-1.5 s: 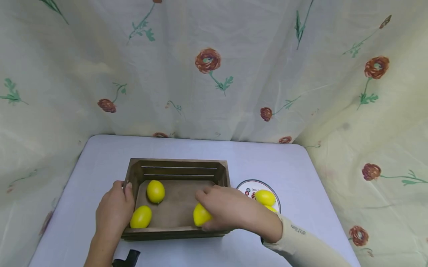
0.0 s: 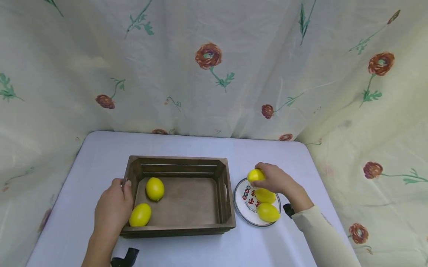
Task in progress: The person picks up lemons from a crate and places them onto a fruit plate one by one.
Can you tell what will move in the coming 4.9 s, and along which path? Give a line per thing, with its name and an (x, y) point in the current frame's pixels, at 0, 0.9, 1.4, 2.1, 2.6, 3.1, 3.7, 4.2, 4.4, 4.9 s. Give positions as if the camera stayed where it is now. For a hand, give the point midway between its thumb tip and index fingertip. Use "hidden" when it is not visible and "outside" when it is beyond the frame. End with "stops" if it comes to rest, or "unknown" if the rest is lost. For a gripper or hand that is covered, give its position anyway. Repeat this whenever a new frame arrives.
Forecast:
right hand: (255, 174) (257, 180) (257, 181) (256, 175) (234, 163) (180, 175) (162, 186) (159, 193) (158, 193) (158, 189)

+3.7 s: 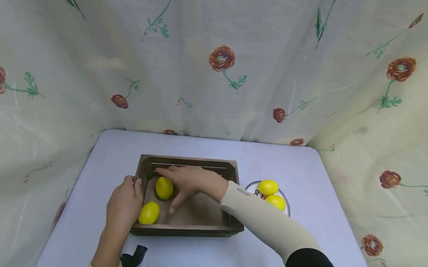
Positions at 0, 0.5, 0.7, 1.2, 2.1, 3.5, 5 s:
yellow lemon: (165, 188) (165, 188) (165, 188) (161, 193) (162, 193) (163, 193) (201, 196)
right hand: (172, 185) (168, 193) (167, 192) (168, 189) (172, 189) (169, 189) (204, 193)

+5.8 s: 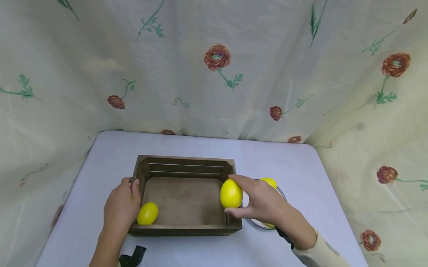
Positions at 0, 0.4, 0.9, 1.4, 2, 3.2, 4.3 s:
yellow lemon: (231, 194) (246, 193) (262, 190) (260, 191) (255, 193) (253, 195) (251, 194)
right hand: (232, 190) (248, 189) (261, 187) (260, 188) (255, 191) (254, 192) (246, 166)

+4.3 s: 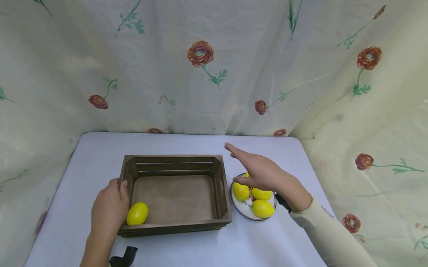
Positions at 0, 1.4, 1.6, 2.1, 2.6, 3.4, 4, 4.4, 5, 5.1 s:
yellow lemon: (137, 214) (137, 214) (137, 214) (137, 214) (137, 214) (137, 214) (138, 216) (139, 215) (144, 205) (147, 202)
right hand: (233, 161) (154, 193) (152, 196) (152, 196) (151, 200) (150, 205) (150, 210) (151, 208) (158, 200) (160, 198)

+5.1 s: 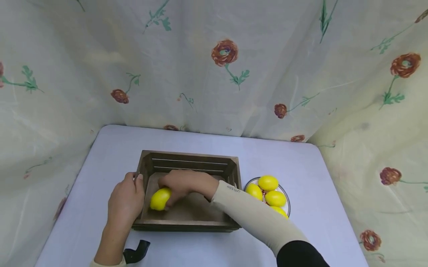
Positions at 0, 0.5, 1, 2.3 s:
yellow lemon: (160, 199) (173, 190) (201, 186) (264, 216)
right hand: (174, 195) (184, 188) (208, 184) (267, 211)

